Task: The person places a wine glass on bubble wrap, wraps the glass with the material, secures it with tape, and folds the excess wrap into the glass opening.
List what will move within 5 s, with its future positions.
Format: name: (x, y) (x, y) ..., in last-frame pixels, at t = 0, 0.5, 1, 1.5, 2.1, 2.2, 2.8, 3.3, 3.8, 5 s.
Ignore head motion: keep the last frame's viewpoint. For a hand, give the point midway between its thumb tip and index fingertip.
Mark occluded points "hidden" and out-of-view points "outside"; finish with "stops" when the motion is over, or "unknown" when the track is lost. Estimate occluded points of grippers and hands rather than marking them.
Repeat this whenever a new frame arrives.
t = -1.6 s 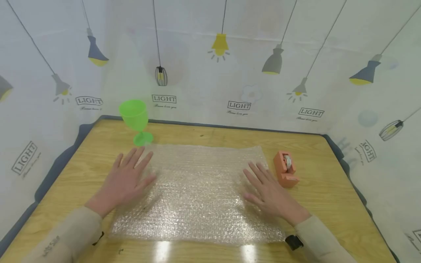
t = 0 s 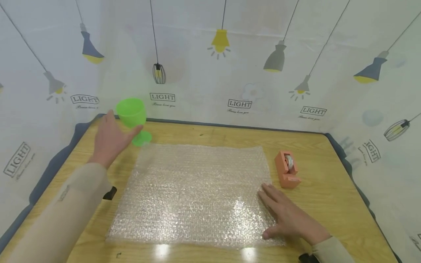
green plastic wine glass: (134, 120) (134, 120) (134, 119) (132, 119) (125, 119) (123, 119) (127, 127) (133, 137) (140, 139) (154, 145)
left hand: (132, 118) (136, 116) (136, 115) (134, 115) (126, 113) (125, 113) (130, 121) (136, 132) (143, 134) (156, 139)

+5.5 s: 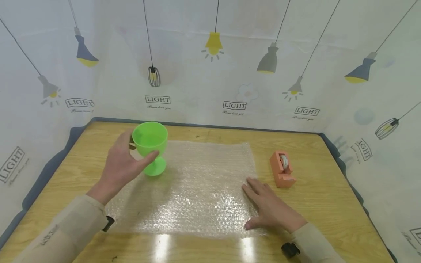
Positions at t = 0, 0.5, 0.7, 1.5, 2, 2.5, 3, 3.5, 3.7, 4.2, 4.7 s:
green plastic wine glass: (151, 148) (151, 148) (154, 149) (171, 153) (182, 156) (191, 159) (198, 164) (207, 167) (210, 169) (219, 174) (225, 179)
left hand: (153, 141) (153, 142) (155, 143) (172, 147) (183, 151) (192, 154) (199, 156) (208, 158) (211, 158) (219, 161) (224, 163)

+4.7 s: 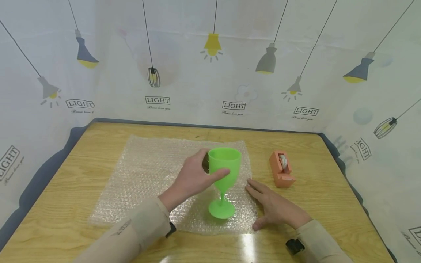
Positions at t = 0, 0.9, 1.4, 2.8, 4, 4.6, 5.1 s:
green plastic wine glass: (224, 179) (232, 185) (237, 187) (239, 190) (237, 189) (233, 189) (230, 189)
left hand: (223, 163) (230, 168) (234, 167) (235, 174) (232, 174) (225, 174) (220, 174)
right hand: (248, 203) (250, 199) (251, 200) (251, 200) (253, 176) (248, 174) (245, 174)

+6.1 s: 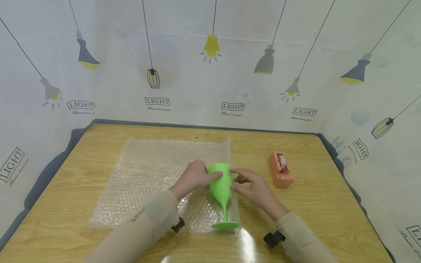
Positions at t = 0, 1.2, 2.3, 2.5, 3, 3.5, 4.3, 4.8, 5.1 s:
green plastic wine glass: (221, 189) (215, 190) (212, 190) (211, 190) (209, 190) (209, 189) (207, 189) stops
left hand: (216, 175) (215, 177) (208, 180) (206, 178) (203, 179) (203, 176) (201, 176) (197, 176) (196, 172)
right hand: (230, 176) (220, 176) (219, 171) (218, 171) (216, 171) (215, 171) stops

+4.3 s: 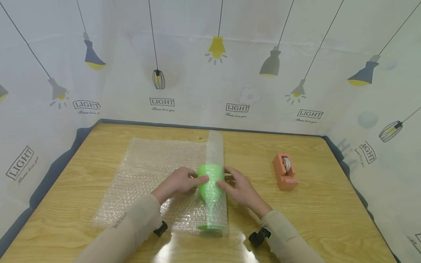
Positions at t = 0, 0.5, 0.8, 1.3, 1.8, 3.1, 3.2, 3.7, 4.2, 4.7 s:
green plastic wine glass: (210, 191) (209, 191) (208, 191) (206, 191) (206, 191) (198, 191) (197, 191) (193, 191) (193, 191) (199, 192)
left hand: (205, 177) (201, 177) (200, 173) (201, 171) (198, 176) (200, 176) (199, 176) (190, 176) (189, 179) (193, 179)
right hand: (219, 172) (217, 171) (216, 171) (213, 170) (210, 171) (200, 171) (200, 171) (202, 171) (202, 171) (205, 172)

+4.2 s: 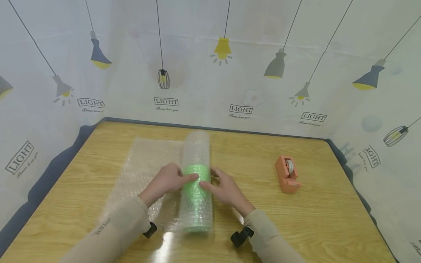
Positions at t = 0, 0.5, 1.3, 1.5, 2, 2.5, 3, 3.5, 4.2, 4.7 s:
clear bubble wrap sheet: (176, 184) (182, 187) (186, 186) (186, 186) (186, 186) (185, 186) (189, 184) (187, 183) stops

